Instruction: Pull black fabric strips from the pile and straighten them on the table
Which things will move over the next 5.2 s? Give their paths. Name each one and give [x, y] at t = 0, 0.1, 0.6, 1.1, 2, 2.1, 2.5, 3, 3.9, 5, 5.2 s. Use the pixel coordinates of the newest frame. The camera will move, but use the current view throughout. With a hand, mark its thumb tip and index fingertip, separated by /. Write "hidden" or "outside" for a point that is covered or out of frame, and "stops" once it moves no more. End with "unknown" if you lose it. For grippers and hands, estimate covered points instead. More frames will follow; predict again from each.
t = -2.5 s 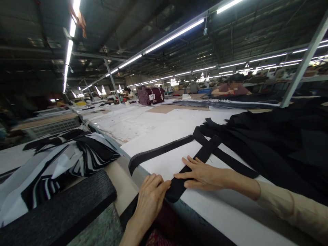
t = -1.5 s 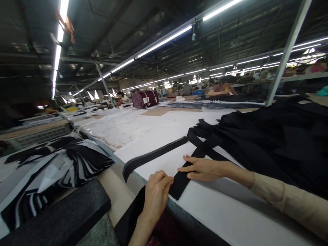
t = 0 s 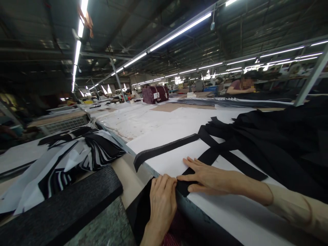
black fabric strip: [208, 157] [209, 162] [209, 164] [190, 163] [207, 137] [222, 134] hidden hidden hidden hidden hidden
black fabric strip with grey edge: [161, 150] [161, 150] [161, 150] [158, 148] [165, 159] [168, 163] [185, 178] [182, 182] [175, 175] [174, 176] [175, 174]
left hand: [173, 182]/[177, 184] [172, 182]/[176, 184] [155, 169]/[158, 170] [169, 155]/[171, 149] [168, 157]/[165, 159] [170, 161]/[167, 163] [183, 179]/[183, 183] [183, 166]/[182, 162] [202, 162]/[207, 161] [202, 160]/[207, 164] [203, 158]/[207, 163]
right hand: [188, 189]/[177, 179] [188, 190]/[174, 179] [187, 195]/[172, 185] [185, 189]/[175, 184] [217, 148]/[211, 143] [226, 144]/[223, 140] [206, 165]/[198, 153] [212, 169]/[209, 167] [217, 155]/[212, 158] [221, 156]/[215, 159] unknown

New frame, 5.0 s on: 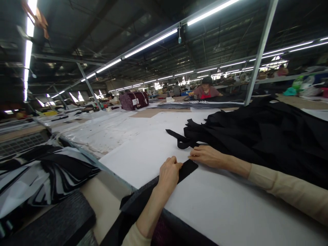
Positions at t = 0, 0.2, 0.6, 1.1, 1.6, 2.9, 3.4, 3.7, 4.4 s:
black fabric strip with grey edge: [153, 188] [154, 185] [156, 185] [154, 186] [147, 196] [161, 196] [161, 196] [162, 195] [174, 181]
left hand: [179, 165]/[184, 168] [180, 163]/[185, 166] [185, 161]/[189, 161] [184, 163]/[186, 162] [172, 166]/[176, 166] [161, 179]/[168, 176] [155, 187]/[163, 186] [155, 186]/[163, 185] [164, 180]/[168, 181]

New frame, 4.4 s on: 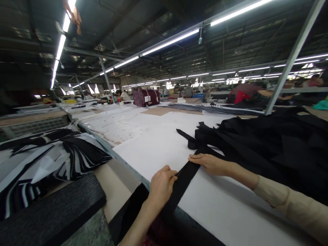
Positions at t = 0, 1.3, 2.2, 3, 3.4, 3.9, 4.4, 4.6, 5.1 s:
black fabric strip with grey edge: [183, 179] [183, 175] [186, 173] [186, 174] [186, 180] [194, 174] [193, 173] [194, 171] [201, 155]
left hand: [175, 176]/[178, 178] [172, 176]/[177, 175] [168, 178]/[174, 177] [168, 182]/[172, 180] [168, 187]/[171, 180] [170, 191]/[178, 186] [169, 192]/[175, 187] [169, 195]/[175, 188] [178, 177]/[182, 177]
right hand: [205, 163]/[187, 160] [207, 164]/[186, 161] [196, 175]/[173, 176] [194, 167]/[181, 163] [190, 168]/[182, 165] [196, 173]/[185, 172] [204, 178]/[181, 177] [201, 181]/[176, 182] [201, 171]/[181, 172]

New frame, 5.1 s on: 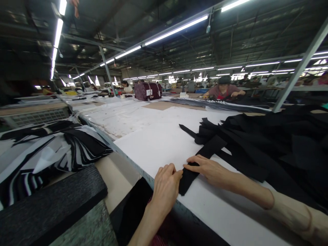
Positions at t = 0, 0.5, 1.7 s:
left hand: [180, 173]/[185, 173] [177, 179]/[175, 174] [164, 184]/[170, 185]
right hand: [205, 168]/[184, 168] [202, 172]/[180, 170] [194, 179]/[171, 183]

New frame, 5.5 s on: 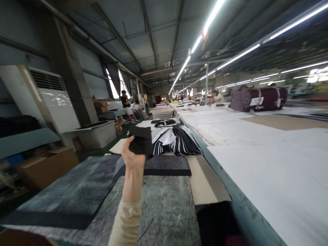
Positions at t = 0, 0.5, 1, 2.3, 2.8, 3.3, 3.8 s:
black strip with wide grey band: hidden hidden [306, 210] [255, 174] [260, 176] [257, 178] [257, 178]

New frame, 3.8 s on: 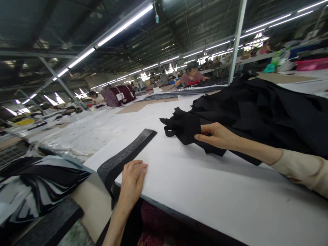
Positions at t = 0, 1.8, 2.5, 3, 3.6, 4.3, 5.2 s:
black fabric strip: [188, 130] [142, 165] [138, 174] [134, 177] [136, 178] [134, 174] [143, 179]
left hand: [145, 169]/[148, 166] [130, 162]/[138, 164] [117, 176]/[129, 166] [125, 172]/[128, 170] [129, 173]/[135, 170] [121, 170]/[125, 172] [133, 169]/[136, 171]
right hand: [194, 137]/[202, 140] [128, 153]/[131, 153] [136, 163]/[128, 168] [132, 169]/[126, 169] [135, 164]/[130, 170] [131, 168]/[134, 162] [137, 162]/[145, 168]

